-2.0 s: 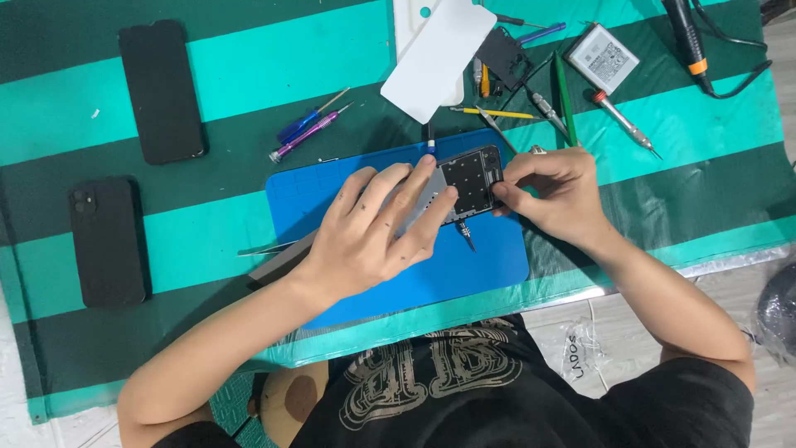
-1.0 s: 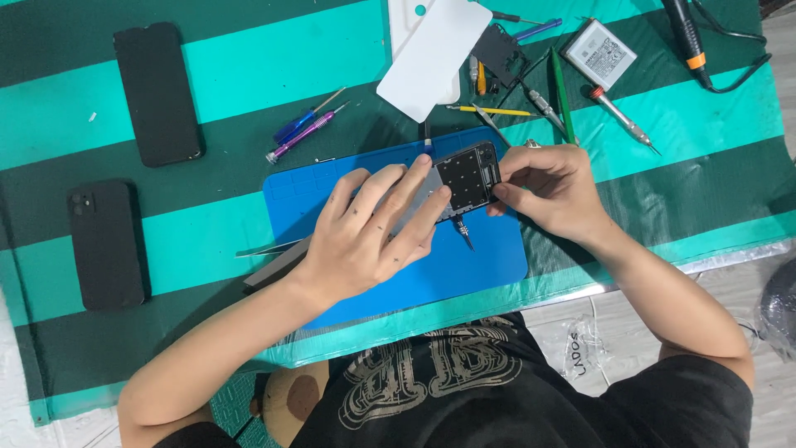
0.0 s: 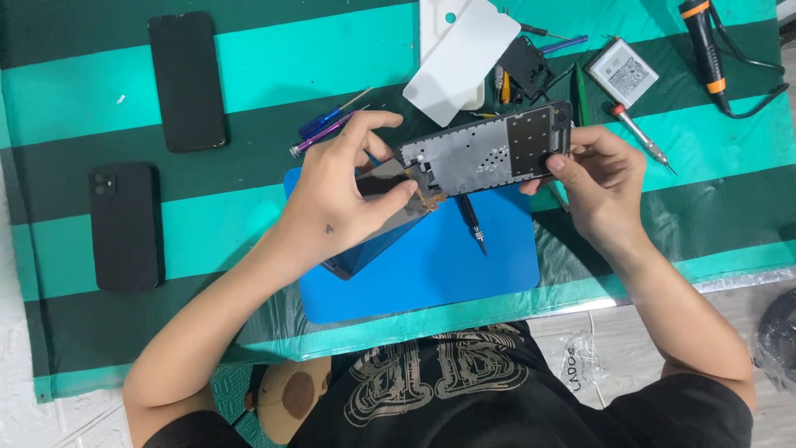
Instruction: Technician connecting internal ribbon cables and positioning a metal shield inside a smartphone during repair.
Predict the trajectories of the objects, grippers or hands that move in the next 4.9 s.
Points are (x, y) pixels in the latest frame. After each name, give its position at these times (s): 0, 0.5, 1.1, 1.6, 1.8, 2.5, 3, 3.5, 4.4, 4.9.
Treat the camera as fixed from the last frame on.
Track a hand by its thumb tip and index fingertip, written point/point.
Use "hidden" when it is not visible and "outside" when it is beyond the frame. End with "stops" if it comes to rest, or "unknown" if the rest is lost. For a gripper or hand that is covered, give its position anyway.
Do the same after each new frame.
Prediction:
black phone chassis with metal midplate: (488, 154) (495, 160) (503, 169) (519, 184) (515, 190) (480, 172) (458, 195) (456, 198) (454, 200) (461, 191)
thin gray metallic sheet: (376, 209) (372, 221) (380, 234) (386, 234) (385, 234) (376, 238) (368, 246) (369, 245) (365, 237) (389, 244)
transparent front glass with black border: (376, 233) (366, 238) (375, 251) (383, 255) (383, 258) (376, 265) (367, 270) (367, 270) (364, 263) (339, 263)
left hand: (414, 185)/(400, 124) (406, 194)/(401, 184) (419, 209)/(436, 199) (419, 208)/(438, 197) (417, 210)/(433, 194) (412, 214)/(422, 196) (404, 198)/(411, 196) (407, 202)/(413, 201) (399, 202)/(400, 196) (369, 151)/(390, 165)
right hand: (550, 160)/(551, 147) (557, 155)/(559, 147) (529, 181)/(555, 114) (495, 209)/(511, 146) (493, 208)/(502, 154) (513, 157)/(542, 112) (419, 219)/(419, 205) (425, 219)/(424, 213) (419, 218)/(422, 215) (407, 261)/(389, 169)

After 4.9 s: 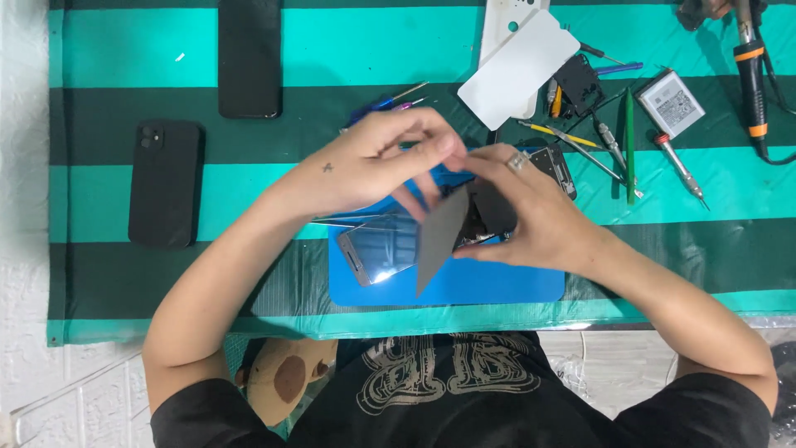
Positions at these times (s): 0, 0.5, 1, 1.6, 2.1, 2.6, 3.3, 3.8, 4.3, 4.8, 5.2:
thin gray metallic sheet: (442, 234) (543, 185) (548, 171) (556, 169) (554, 168) (558, 167) (559, 165) (558, 166) (552, 170) (553, 168) (553, 163)
transparent front glass with black border: (398, 244) (419, 239) (423, 232) (422, 229) stops
left hand: (452, 138)/(460, 156) (461, 208)/(477, 184) (465, 244)/(474, 176) (468, 239)/(473, 197) (467, 240)/(473, 198) (464, 236)/(472, 197) (462, 236)/(471, 198) (466, 236)/(471, 198) (464, 236)/(475, 197) (468, 237)/(475, 201) (471, 232)/(478, 203)
right hand: (448, 255)/(449, 161) (521, 214)/(523, 175) (532, 193)/(536, 169) (547, 192)/(553, 161) (547, 183)/(550, 158) (551, 185)/(555, 155) (552, 184)/(556, 157) (549, 185)/(557, 154) (512, 228)/(531, 186) (499, 230)/(527, 194) (509, 227)/(538, 207)

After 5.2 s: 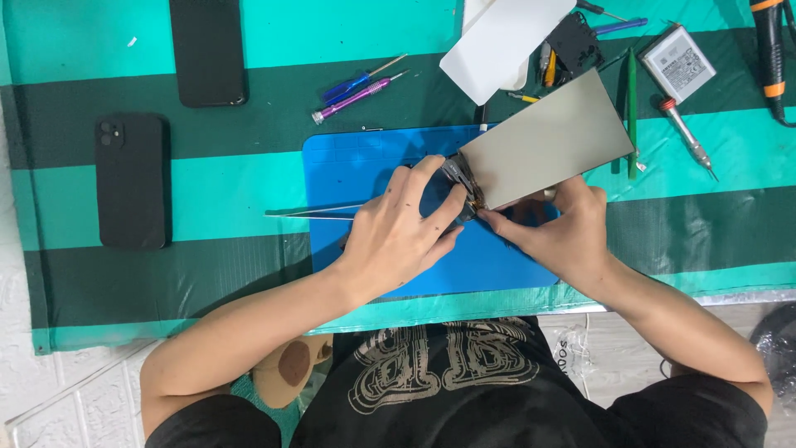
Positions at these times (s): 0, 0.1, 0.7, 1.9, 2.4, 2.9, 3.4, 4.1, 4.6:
black phone chassis with metal midplate: (501, 174) (502, 175) (519, 169) (522, 165) (515, 167) (515, 166) (517, 166) (519, 169) (522, 171)
thin gray metallic sheet: (546, 141) (548, 140) (527, 170) (525, 170) (523, 177) (521, 176) (521, 176) (527, 183) (531, 185)
transparent front glass with black border: (407, 214) (407, 214) (390, 196) (448, 175) (394, 167) (397, 174) (406, 177) stops
left hand: (458, 220)/(463, 189) (459, 221)/(464, 188) (442, 226)/(459, 188) (482, 239)/(450, 134) (431, 207)/(424, 138) (435, 204)/(407, 124) (436, 207)/(413, 123) (440, 211)/(434, 123) (445, 211)/(438, 120)
right hand: (499, 211)/(529, 189) (497, 209)/(529, 190) (481, 233)/(492, 207) (466, 211)/(479, 208) (462, 204)/(458, 192) (464, 203)/(461, 202) (465, 204)/(462, 205) (465, 210)/(478, 211) (466, 209)/(474, 207)

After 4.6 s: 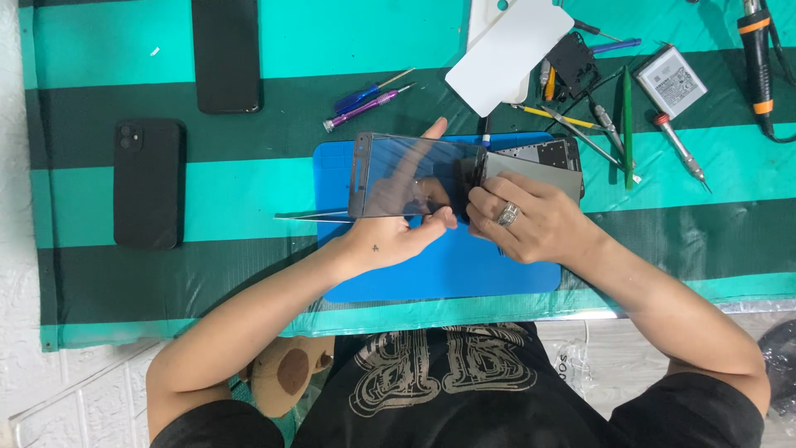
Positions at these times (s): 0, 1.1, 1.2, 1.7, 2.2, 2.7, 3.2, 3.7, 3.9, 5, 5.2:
black phone chassis with metal midplate: (522, 177) (520, 185) (516, 185) (514, 186) (514, 188) (514, 188) (516, 190) (516, 191) (518, 192) (514, 189) (512, 189)
transparent front glass with black border: (415, 178) (422, 187) (412, 181) (416, 183) (410, 180) (415, 185) (409, 169) (407, 165) (392, 158) (375, 175) (357, 157)
left hand: (449, 215)/(443, 128) (445, 222)/(455, 138) (442, 214)/(443, 125) (440, 218)/(447, 138) (438, 214)/(447, 129) (443, 218)/(447, 133) (442, 208)/(446, 124) (441, 207)/(450, 127) (427, 200)/(429, 112) (415, 211)/(412, 117) (405, 188)/(390, 100)
right hand: (469, 212)/(477, 211) (465, 221)/(474, 220) (463, 212)/(473, 216) (459, 225)/(471, 225) (466, 214)/(467, 216) (467, 209)/(473, 215) (480, 201)/(475, 206) (480, 196)/(482, 202) (483, 204)/(482, 210) (465, 217)/(473, 226) (467, 224)/(474, 208)

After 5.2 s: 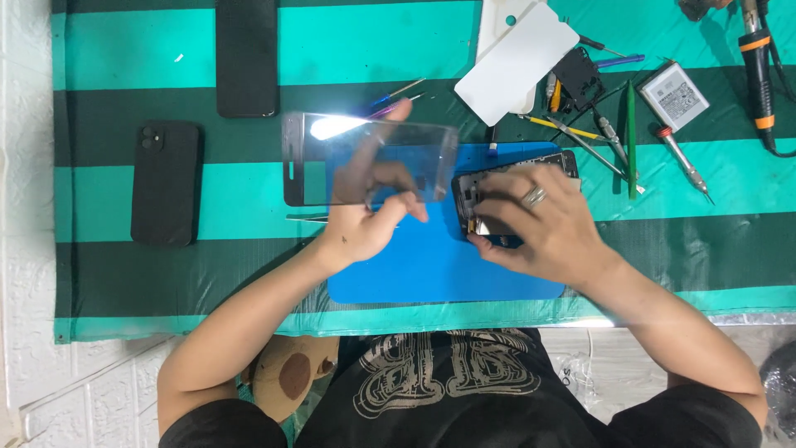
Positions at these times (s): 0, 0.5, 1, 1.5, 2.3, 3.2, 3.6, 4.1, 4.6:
thin gray metallic sheet: (527, 204) (529, 217) (531, 212) (531, 211) (533, 210) (540, 209) (538, 208) (538, 207) (546, 205)
transparent front glass with black border: (368, 159) (373, 127) (401, 130) (384, 70) (454, 130) (477, 147) (465, 137) (407, 74) (477, 144)
left hand: (413, 191)/(402, 106) (383, 185)/(394, 115) (370, 125)/(385, 128) (346, 97)/(361, 83) (399, 166)/(423, 147) (436, 200)/(459, 150) (436, 195)/(449, 147) (415, 163)/(360, 81) (448, 224)/(430, 130)
right hand: (472, 227)/(479, 212) (510, 249)/(497, 190) (513, 241)/(499, 187) (509, 242)/(496, 186) (495, 241)/(502, 185) (478, 232)/(473, 226) (503, 209)/(498, 199) (540, 172)/(540, 145) (560, 241)/(545, 168)

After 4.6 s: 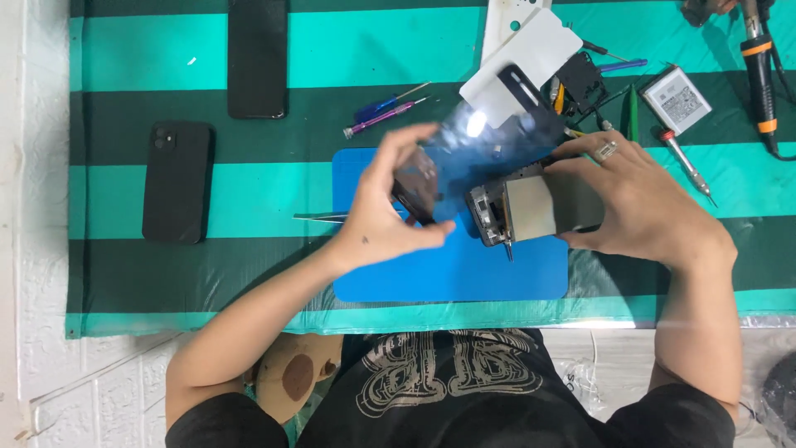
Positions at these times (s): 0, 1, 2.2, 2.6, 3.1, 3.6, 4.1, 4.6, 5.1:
thin gray metallic sheet: (547, 205) (557, 195) (565, 197) (574, 201) (563, 192) (555, 193) (549, 192) (542, 195) (541, 201)
transparent front glass with black border: (479, 143) (522, 201) (539, 201) (545, 197) (543, 196) (404, 40) (373, 58) stops
left hand: (451, 222)/(433, 130) (481, 245)/(492, 169) (522, 232)/(511, 170) (526, 231)/(514, 167) (529, 233)/(517, 163) (415, 81)/(372, 22) (392, 85)/(340, 37) (513, 259)/(528, 174) (508, 241)/(521, 161)
right hand: (561, 240)/(546, 169) (549, 235)/(551, 138) (551, 230)/(554, 185) (562, 244)/(589, 190) (606, 186)/(597, 146) (594, 174)/(594, 148) (605, 162)/(589, 140) (600, 157)/(595, 143) (539, 246)/(538, 167)

